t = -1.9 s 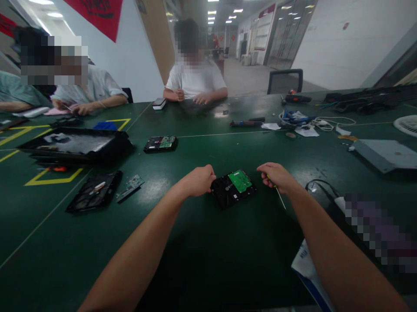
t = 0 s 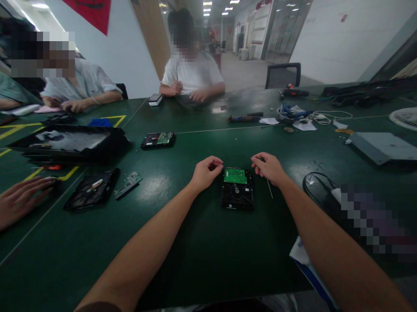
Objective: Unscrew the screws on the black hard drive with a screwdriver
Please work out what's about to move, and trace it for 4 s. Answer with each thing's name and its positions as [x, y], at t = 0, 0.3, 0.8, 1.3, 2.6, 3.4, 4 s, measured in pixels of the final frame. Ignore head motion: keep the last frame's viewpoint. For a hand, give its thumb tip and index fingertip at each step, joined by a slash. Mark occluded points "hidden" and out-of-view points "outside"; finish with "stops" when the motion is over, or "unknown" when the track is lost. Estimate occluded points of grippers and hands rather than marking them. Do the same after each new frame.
yellow and black screwdriver: [268, 181] [270, 178] [273, 171] [266, 171] stops
right hand: [251, 159]/[252, 160] [251, 160]/[253, 161] [264, 152]/[262, 152] [255, 153]/[254, 151] [250, 155]/[249, 154] stops

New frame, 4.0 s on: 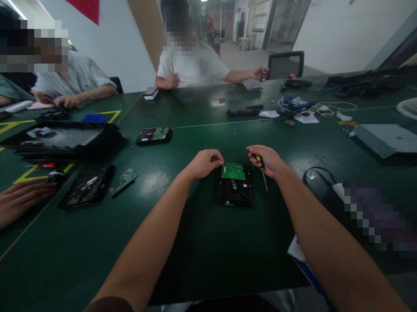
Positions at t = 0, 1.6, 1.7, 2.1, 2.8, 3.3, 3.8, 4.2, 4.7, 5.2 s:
yellow and black screwdriver: [262, 166] [219, 146] [219, 146] [213, 153] [214, 162] [215, 160] [211, 141] [214, 137] stops
left hand: [221, 162]/[222, 163] [227, 148]/[219, 154] [226, 148]/[219, 154] [220, 153]/[217, 157] [227, 157]/[224, 161] [226, 157]/[223, 161] [217, 142]/[215, 134] [217, 138]/[216, 118] [218, 139]/[217, 120] [218, 139]/[218, 121]

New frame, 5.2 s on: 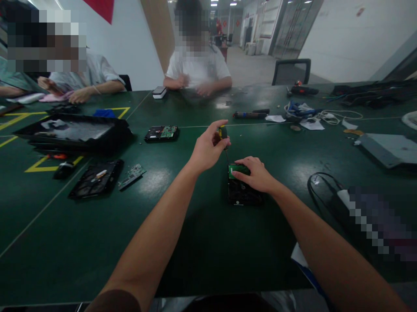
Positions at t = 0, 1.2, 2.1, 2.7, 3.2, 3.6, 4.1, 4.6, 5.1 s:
left hand: [227, 140]/[228, 122] [227, 141]/[229, 123] [227, 141]/[228, 122] [228, 142]/[230, 123] [229, 143]/[231, 124] [229, 143]/[231, 124] [229, 143]/[231, 125] [230, 144]/[232, 126] [231, 145]/[235, 128]

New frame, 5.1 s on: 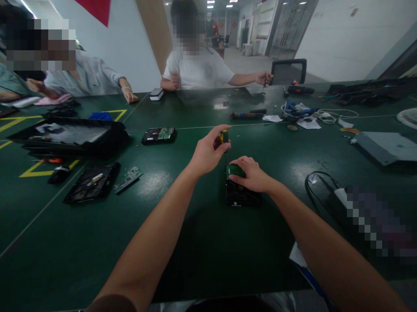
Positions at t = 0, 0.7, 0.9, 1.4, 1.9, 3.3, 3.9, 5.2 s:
left hand: [228, 146]/[231, 128] [228, 146]/[231, 128] [228, 146]/[231, 128] [229, 148]/[235, 132] [230, 149]/[235, 133] [235, 134]/[235, 141] [230, 138]/[231, 142] [229, 135]/[232, 141]

